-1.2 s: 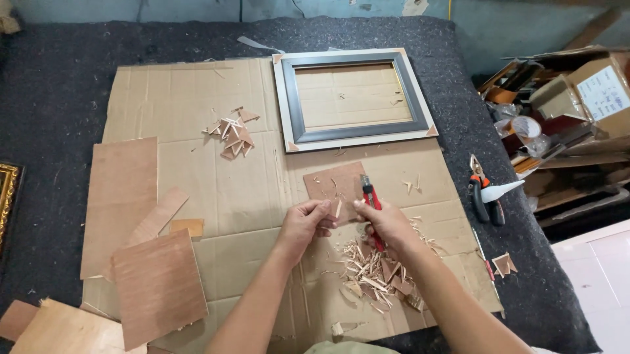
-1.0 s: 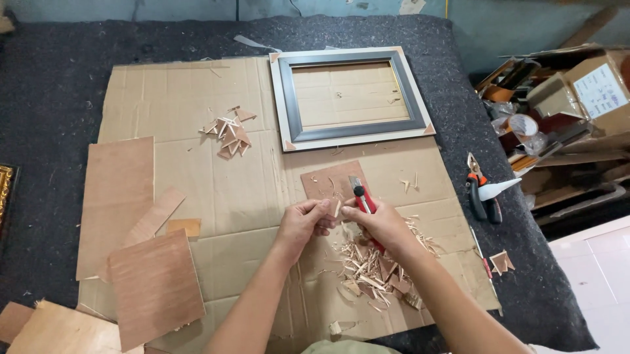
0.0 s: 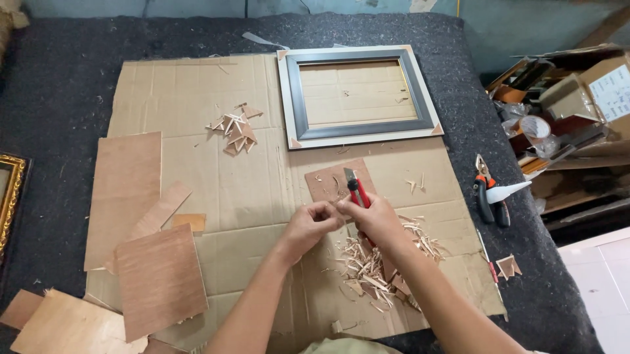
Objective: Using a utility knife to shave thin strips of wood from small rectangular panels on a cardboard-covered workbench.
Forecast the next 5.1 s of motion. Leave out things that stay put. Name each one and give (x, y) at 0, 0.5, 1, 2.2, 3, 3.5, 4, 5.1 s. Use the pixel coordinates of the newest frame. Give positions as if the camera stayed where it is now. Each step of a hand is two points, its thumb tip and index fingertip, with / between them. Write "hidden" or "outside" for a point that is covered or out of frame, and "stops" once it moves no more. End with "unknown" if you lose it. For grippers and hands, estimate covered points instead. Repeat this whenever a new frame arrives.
red utility knife: (359, 196) (350, 199) (351, 213) (342, 204) (345, 206) (343, 205) (364, 227) (386, 275)
small pale wood piece: (335, 208) (324, 197) (324, 199) (325, 199) (325, 199) (324, 199) (332, 204) (357, 242)
left hand: (344, 223)/(341, 222) (329, 197)/(331, 210) (320, 196)/(328, 203) (321, 197)/(327, 204) (320, 198)/(327, 203) (318, 197)/(326, 203) (327, 200)/(333, 211) (353, 233)/(350, 251)
right hand: (339, 203)/(345, 208) (330, 200)/(341, 214) (345, 214)/(359, 227) (338, 206)/(354, 216) (339, 208)/(352, 217) (340, 205)/(350, 221) (361, 205)/(350, 227) (382, 241)/(375, 276)

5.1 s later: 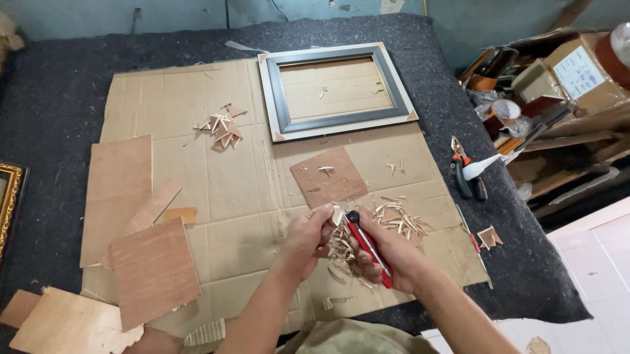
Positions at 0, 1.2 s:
red utility knife: (365, 244) (400, 173)
small pale wood piece: (336, 215) (301, 199)
left hand: (332, 208)/(329, 224) (294, 192)/(299, 205)
right hand: (360, 214)/(355, 245) (384, 176)/(399, 187)

